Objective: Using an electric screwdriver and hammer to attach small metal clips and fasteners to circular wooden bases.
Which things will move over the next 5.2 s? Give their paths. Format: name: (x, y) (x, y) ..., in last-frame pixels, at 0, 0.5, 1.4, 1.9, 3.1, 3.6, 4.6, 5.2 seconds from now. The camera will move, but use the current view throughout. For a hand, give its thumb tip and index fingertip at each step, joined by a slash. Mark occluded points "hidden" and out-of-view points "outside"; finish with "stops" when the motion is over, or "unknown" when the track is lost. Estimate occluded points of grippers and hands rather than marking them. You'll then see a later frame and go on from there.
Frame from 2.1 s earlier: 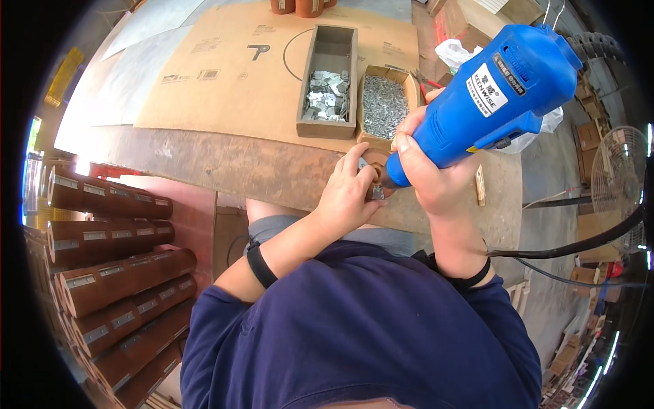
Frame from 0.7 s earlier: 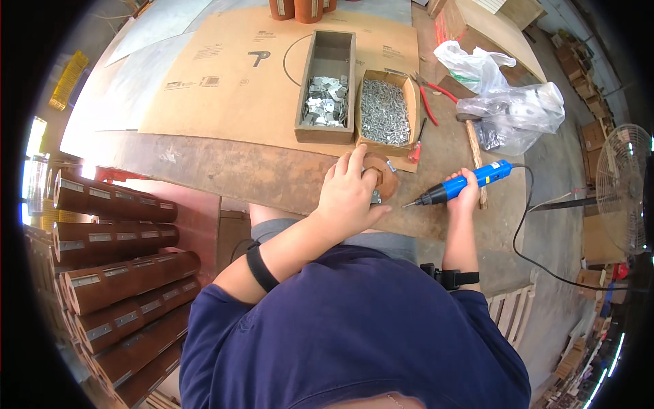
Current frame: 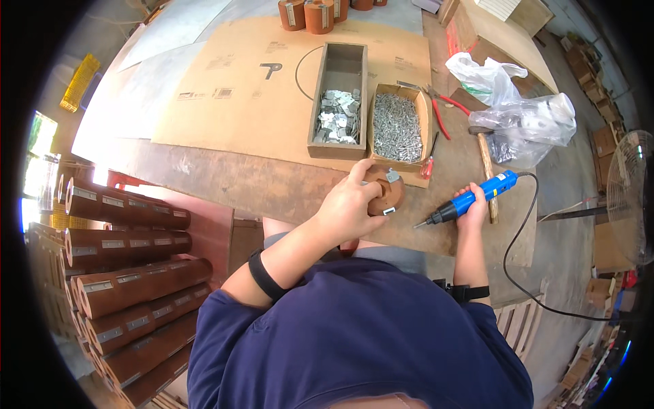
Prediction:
left hand: (380, 215)/(373, 195) (373, 152)/(368, 134) (334, 123)/(339, 120) (369, 178)/(387, 165) (378, 213)/(382, 194) (380, 215)/(386, 197) (383, 219)/(387, 199) (397, 165)/(401, 142)

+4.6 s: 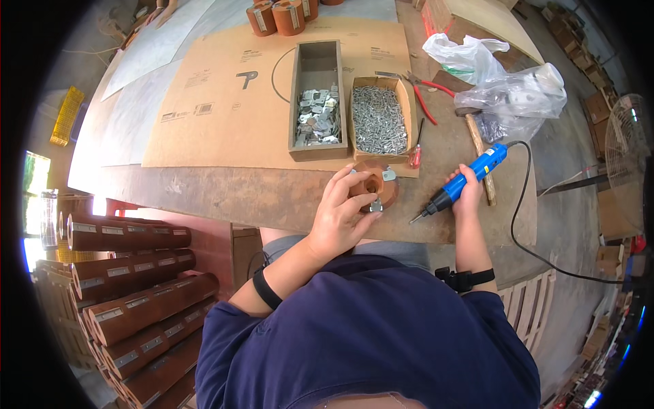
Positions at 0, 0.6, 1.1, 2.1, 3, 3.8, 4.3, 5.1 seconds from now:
blue electric screwdriver: (464, 180) (465, 180) (465, 179) (527, 172) (522, 146) (477, 115) (419, 95) (434, 103)
left hand: (374, 216)/(376, 195) (382, 160)/(383, 136) (372, 140)/(374, 136) (375, 214)/(374, 209) (369, 208)/(377, 197) (374, 213)/(378, 186) (386, 209)/(377, 182) (384, 209)/(373, 181)
right hand: (463, 165)/(461, 168) (464, 165)/(462, 168) (463, 165)/(462, 168) (523, 168)/(535, 112) (437, 162)/(478, 99) (392, 159)/(421, 104) (369, 144)/(386, 103) (377, 153)/(396, 111)

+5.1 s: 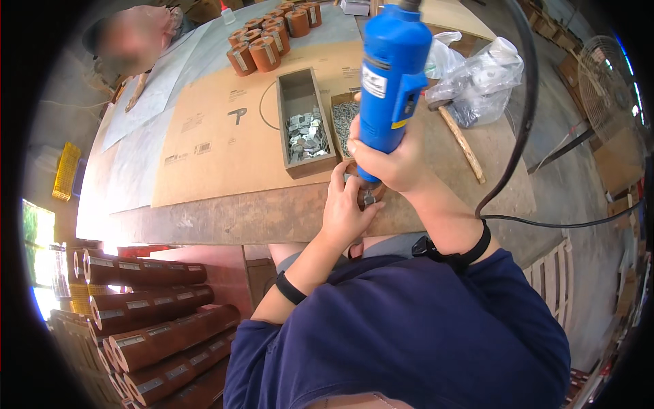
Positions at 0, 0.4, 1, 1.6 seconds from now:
blue electric screwdriver: (388, 94) (411, 94) (399, 94) (464, 134)
right hand: (353, 144)/(361, 109) (374, 130)/(382, 93) (363, 136)/(373, 96) (456, 121)/(460, 112)

